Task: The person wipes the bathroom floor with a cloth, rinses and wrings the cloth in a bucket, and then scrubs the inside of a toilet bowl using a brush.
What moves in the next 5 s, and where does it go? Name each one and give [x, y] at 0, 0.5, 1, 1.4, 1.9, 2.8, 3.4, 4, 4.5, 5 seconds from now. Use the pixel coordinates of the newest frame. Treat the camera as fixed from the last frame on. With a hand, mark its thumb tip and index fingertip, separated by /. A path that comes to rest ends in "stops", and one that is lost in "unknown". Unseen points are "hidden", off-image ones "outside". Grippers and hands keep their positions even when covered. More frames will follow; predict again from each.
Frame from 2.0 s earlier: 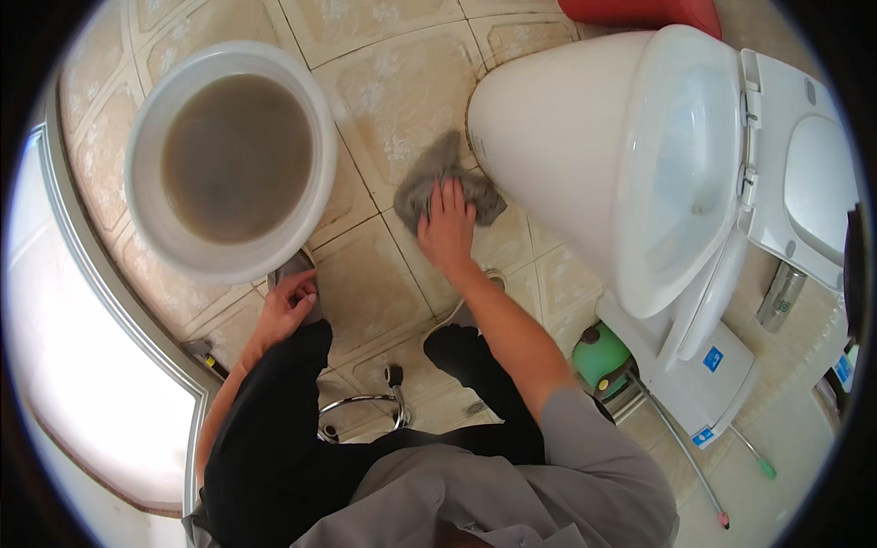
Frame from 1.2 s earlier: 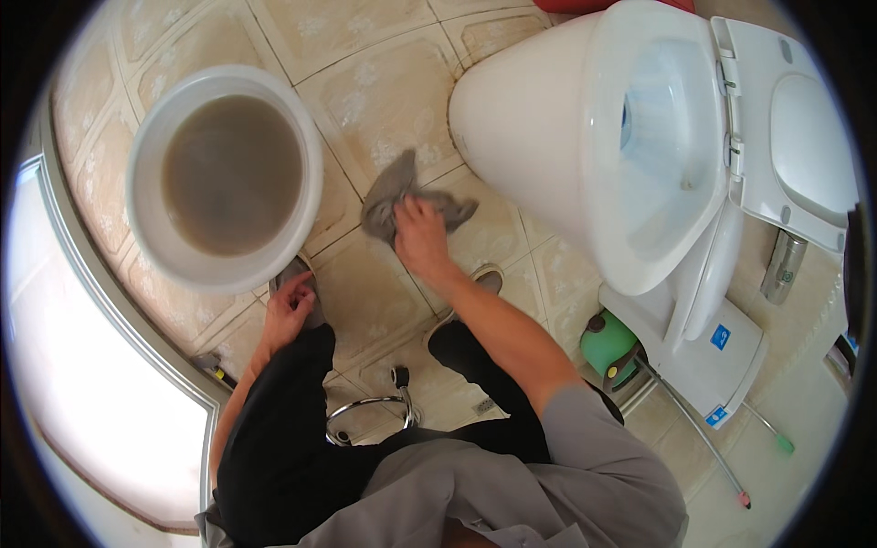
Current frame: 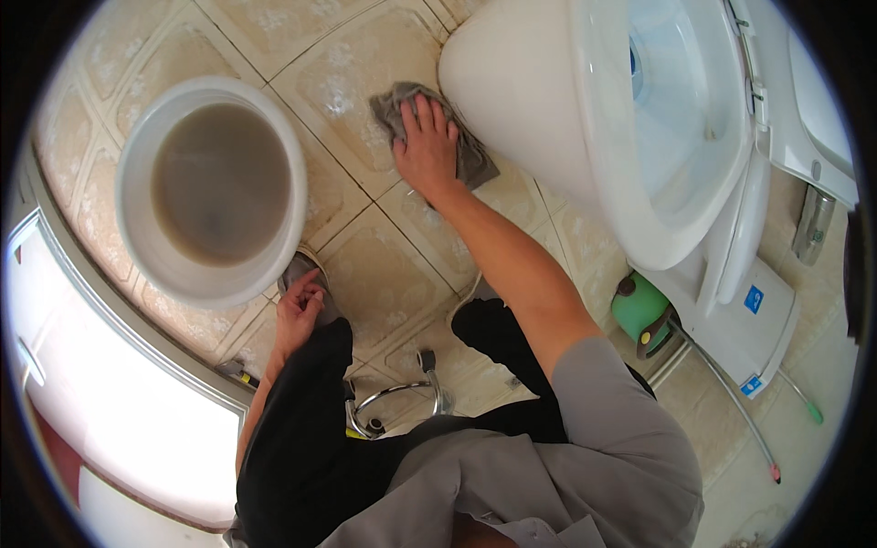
grey cloth: [433, 134] [432, 148] [444, 210] [408, 177] [393, 106] [370, 102] [372, 97] [410, 80] [394, 90] [408, 145]
right hand: [401, 141]/[407, 107] [430, 170]/[413, 139] [410, 244]/[396, 215] [390, 229]/[376, 198] [373, 139]/[365, 102] [327, 145]/[307, 110] [313, 140]/[296, 104] [385, 100]/[394, 67] [355, 105]/[370, 68] [363, 169]/[370, 129]

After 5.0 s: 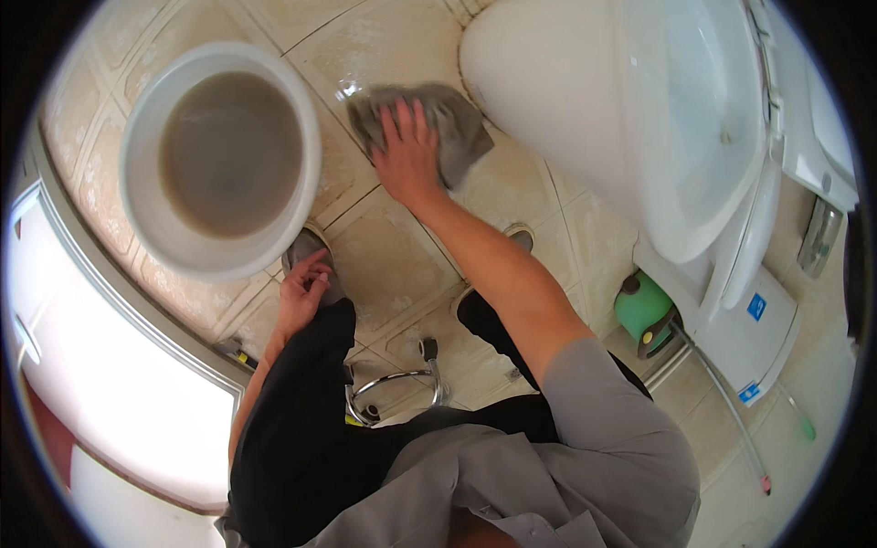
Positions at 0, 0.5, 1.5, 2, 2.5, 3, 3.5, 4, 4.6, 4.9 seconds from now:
grey cloth: [425, 129] [508, 189] [190, 164] [291, 84] [278, 112] [296, 113] [231, 137] [224, 159] [217, 184] [234, 164]
dark steel wool scrubber: hidden hidden hidden [222, 147] [203, 163] [223, 223] [246, 307] stops
left hand: [323, 280]/[322, 255] [323, 277]/[322, 251] [187, 241]/[166, 193] [238, 177]/[231, 155] [180, 188]/[173, 172] [203, 247]/[194, 240] [214, 326]/[205, 318] [235, 181]/[191, 149] [129, 214]/[173, 176] [189, 201]/[177, 180]
right hand: [377, 150]/[387, 110] [479, 169]/[513, 166] [203, 98]/[169, 121] [348, 11]/[281, 26] [317, 46]/[272, 54] [344, 66]/[303, 67] [256, 88]/[222, 102] [239, 134]/[227, 131] [238, 122]/[263, 99] [253, 129]/[273, 83]

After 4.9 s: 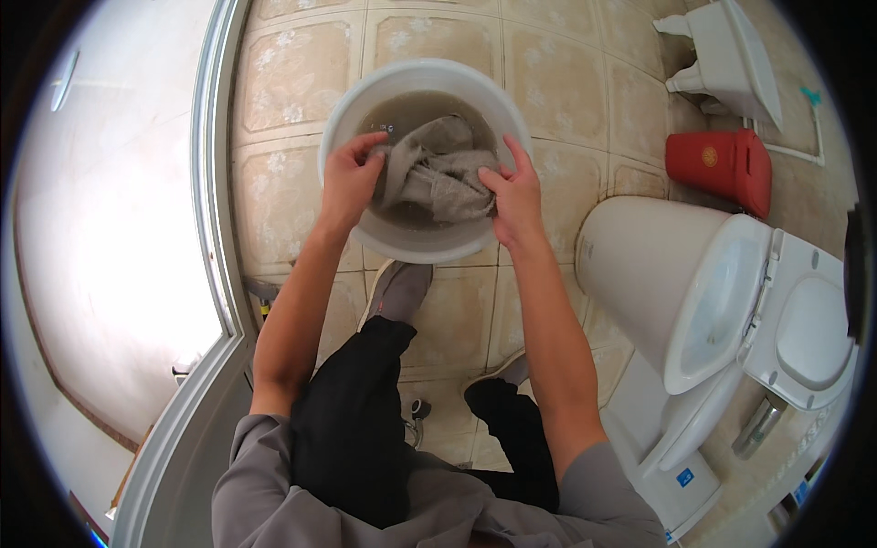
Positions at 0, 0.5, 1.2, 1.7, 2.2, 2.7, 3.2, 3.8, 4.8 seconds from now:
grey cloth: [436, 173] [419, 150] [400, 149] [419, 149] [409, 141] [408, 146] [385, 146] [400, 158] [406, 163]
left hand: [380, 161]/[374, 134] [386, 137]/[397, 164] [384, 131]/[408, 132] [386, 119]/[407, 140] [405, 113]/[426, 116] [360, 126]/[377, 139] [376, 115]/[404, 122] [365, 143]/[389, 148] [387, 131]/[409, 136]
right hand: [479, 169]/[498, 148] [420, 173]/[440, 150] [389, 134]/[400, 149] [430, 157]/[455, 142] [370, 147]/[392, 157] [432, 155]/[458, 146] [334, 173]/[361, 178] [440, 144]/[459, 146] [435, 138]/[442, 146]

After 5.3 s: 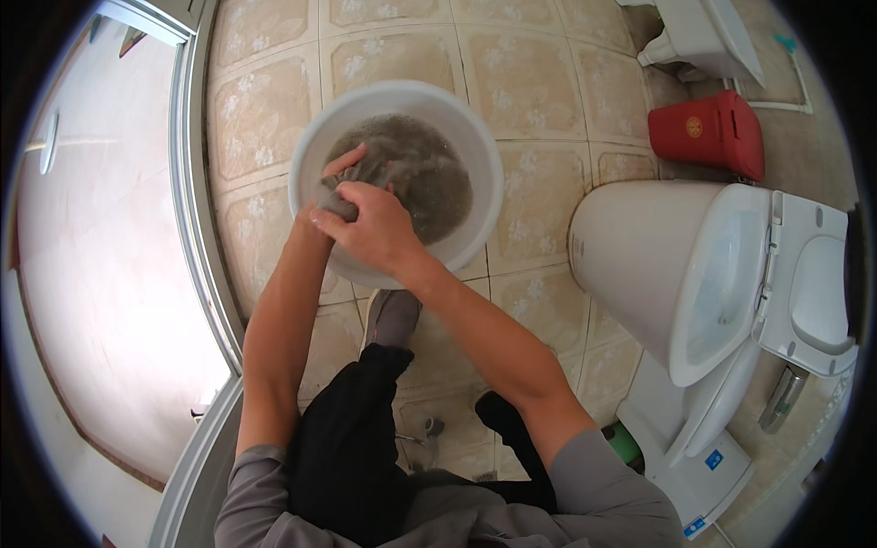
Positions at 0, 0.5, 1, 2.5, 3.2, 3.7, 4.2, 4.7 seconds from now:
grey cloth: [351, 186] [384, 193] [395, 189] [390, 160] [394, 175] [408, 163] [389, 180] [420, 168]
left hand: [356, 148]/[383, 153] [367, 153]/[388, 164] [376, 207]/[384, 159] [407, 137]/[396, 152] [408, 121]/[403, 125] [420, 152]/[405, 145] [372, 122]/[414, 107] [416, 151]/[427, 151]
right hand: [316, 217]/[339, 216] [398, 158]/[402, 175] [402, 203]/[413, 185] [390, 194]/[396, 168] [417, 143]/[379, 167] [392, 197]/[407, 173] [391, 178]/[367, 185] [379, 197]/[391, 183]

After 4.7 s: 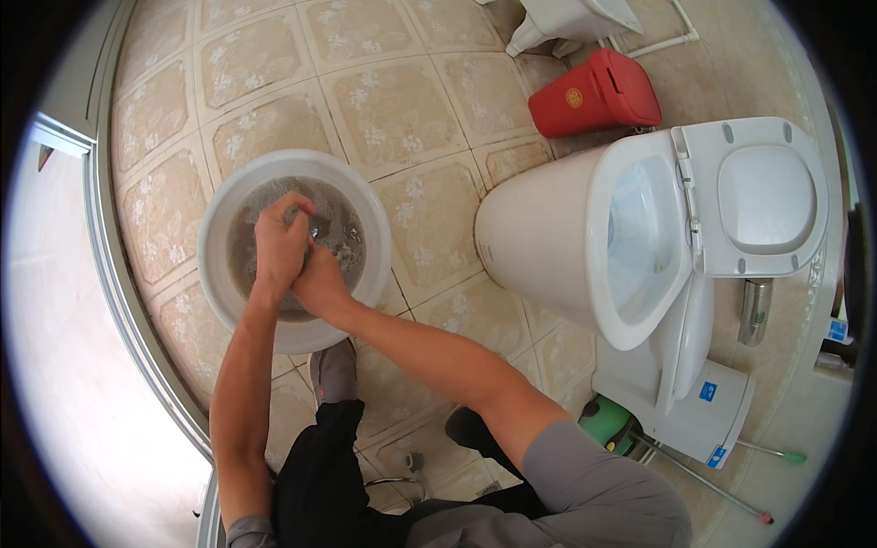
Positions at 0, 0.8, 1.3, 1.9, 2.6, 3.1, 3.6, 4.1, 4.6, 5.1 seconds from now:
grey cloth: [310, 230] [269, 263] [279, 258] [533, 361] [392, 262] [348, 253] [345, 255] [344, 253] stops
left hand: [300, 216]/[311, 213] [264, 230]/[269, 217] [285, 218]/[292, 220] [516, 231]/[506, 216] [413, 217]/[422, 215] [364, 202]/[373, 201] [356, 204]/[366, 201] [353, 201]/[364, 200] unknown
right hand: [282, 268]/[290, 251] [281, 286]/[292, 266] [299, 289]/[307, 254] [535, 446]/[617, 367] [484, 418]/[494, 382] [482, 421]/[492, 385] unknown

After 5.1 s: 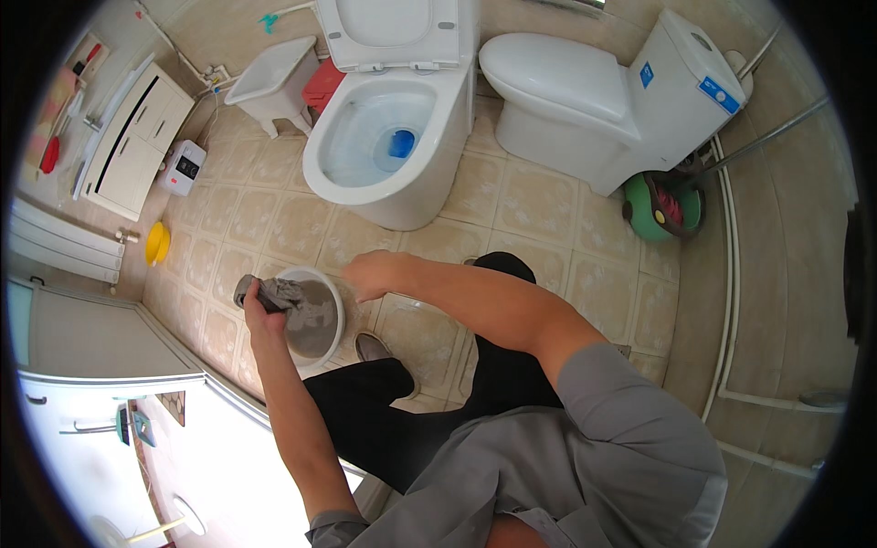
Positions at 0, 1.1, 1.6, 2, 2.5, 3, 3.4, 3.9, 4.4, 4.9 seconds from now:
grey cloth: [270, 293] [302, 259] [280, 273] [280, 283] [299, 264] [311, 265] [300, 284] [304, 297] [295, 285] [292, 285]
toilet brush with pink grip: hidden [606, 514] [606, 514] [606, 514] [598, 506] [653, 404] [643, 263] [590, 187] [569, 184] [589, 180]
pink toilet brush holder: hidden [580, 476] [580, 476] [580, 476] [580, 476] [615, 383] [591, 268] [526, 206] [501, 210] [501, 210]
left hand: [255, 278]/[261, 275] [301, 240]/[301, 242] [279, 252]/[278, 254] [283, 262]/[282, 266] [303, 248]/[300, 247] [316, 248]/[313, 247] [306, 269]/[304, 264] [314, 289]/[312, 274] [300, 274]/[291, 264] [298, 270]/[289, 266]
right hand: [365, 305]/[362, 287] [685, 388]/[688, 381] [617, 410]/[624, 403] [618, 465]/[614, 476] [568, 530]/[573, 536] [653, 423]/[653, 427] [644, 270]/[645, 269] [593, 188]/[593, 188] [570, 183]/[570, 181] [590, 179]/[588, 178]

